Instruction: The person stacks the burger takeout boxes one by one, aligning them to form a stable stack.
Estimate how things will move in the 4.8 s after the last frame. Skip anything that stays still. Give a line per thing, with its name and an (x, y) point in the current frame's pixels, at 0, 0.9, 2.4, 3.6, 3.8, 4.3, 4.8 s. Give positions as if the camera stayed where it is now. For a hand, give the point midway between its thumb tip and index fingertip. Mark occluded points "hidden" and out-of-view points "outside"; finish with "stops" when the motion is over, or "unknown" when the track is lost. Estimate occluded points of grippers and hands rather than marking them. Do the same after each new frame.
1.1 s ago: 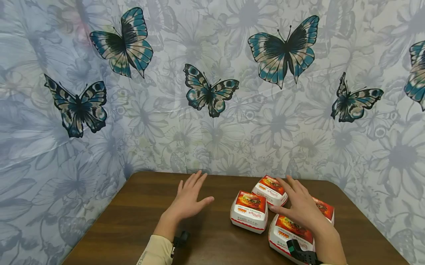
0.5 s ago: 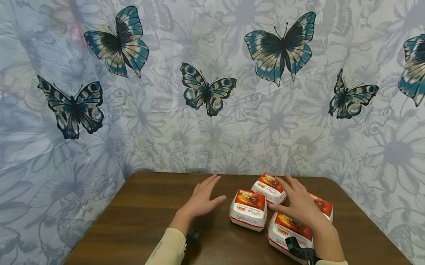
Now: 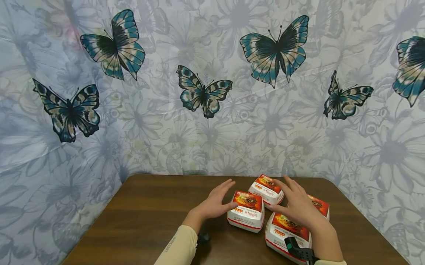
red and white burger box: (246, 211) (247, 211) (234, 218) (225, 221) stops
red and white burger box: (288, 235) (288, 235) (288, 235) (288, 235) (287, 235) (280, 230) (271, 224)
left hand: (236, 193) (244, 203) (232, 214) (223, 219) stops
right hand: (270, 194) (268, 197) (272, 197) (295, 219) (295, 221) (285, 218) (278, 215)

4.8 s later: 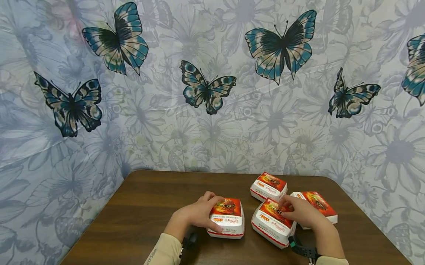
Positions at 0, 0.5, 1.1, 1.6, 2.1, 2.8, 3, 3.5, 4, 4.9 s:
red and white burger box: (226, 218) (225, 216) (226, 215) (225, 215) (227, 216) (228, 218) (228, 217) (228, 221) (230, 225) (231, 227)
red and white burger box: (274, 222) (267, 219) (268, 219) (268, 214) (263, 206) (252, 206) (250, 205) (244, 203) (238, 202) (231, 203)
left hand: (224, 216) (223, 215) (222, 211) (217, 209) (220, 210) (222, 212) (222, 212) (222, 211) (223, 213) (227, 221)
right hand: (281, 213) (272, 216) (273, 219) (274, 214) (270, 205) (258, 207) (255, 204) (247, 205) (242, 204) (235, 206)

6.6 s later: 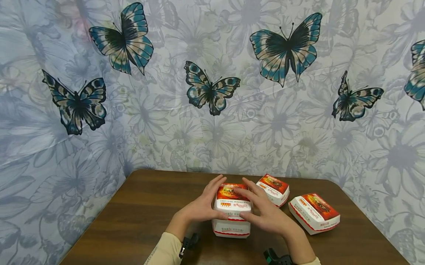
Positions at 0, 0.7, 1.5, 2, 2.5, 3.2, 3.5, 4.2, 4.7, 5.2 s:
red and white burger box: (272, 189) (272, 189) (270, 191) (270, 191) (269, 193) (268, 194) (268, 194) (266, 187) (267, 181) (266, 176)
right hand: (237, 203) (261, 182) (275, 189) (275, 194) (273, 198) (273, 200) (274, 199) (273, 192) (275, 186) (276, 180)

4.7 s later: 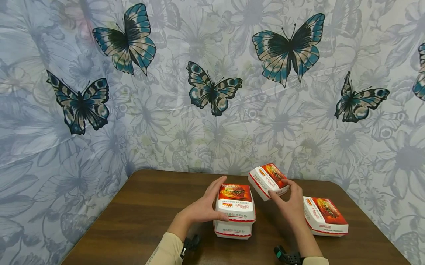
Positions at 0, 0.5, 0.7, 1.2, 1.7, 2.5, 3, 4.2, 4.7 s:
red and white burger box: (235, 203) (235, 204) (235, 203) (235, 204) (236, 207) (236, 212) stops
red and white burger box: (268, 182) (267, 176) (265, 175) (256, 176) (249, 181) (242, 187) (239, 187) stops
right hand: (277, 187) (278, 181) (277, 180) (270, 180) (265, 184) (258, 185) (254, 187) (255, 186) (258, 185)

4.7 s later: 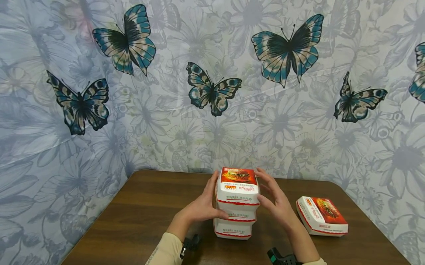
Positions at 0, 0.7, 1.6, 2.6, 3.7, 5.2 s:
red and white burger box: (322, 216) (322, 216) (322, 216) (320, 216) (315, 212) (299, 188)
right hand: (258, 185) (285, 173) (317, 182) (321, 209) (317, 209) (304, 189)

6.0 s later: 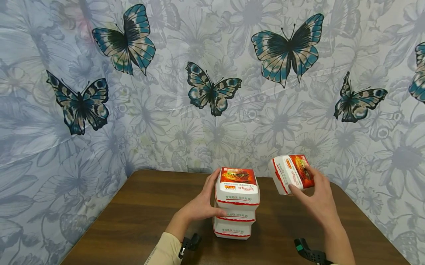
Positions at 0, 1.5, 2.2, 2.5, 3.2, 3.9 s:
red and white burger box: (238, 187) (238, 187) (237, 189) (237, 190) (236, 192) (236, 197)
red and white burger box: (292, 174) (274, 167) (262, 172) (259, 173) (254, 171) (245, 170)
right hand: (300, 176) (290, 172) (277, 175) (275, 175) (269, 174) (257, 179)

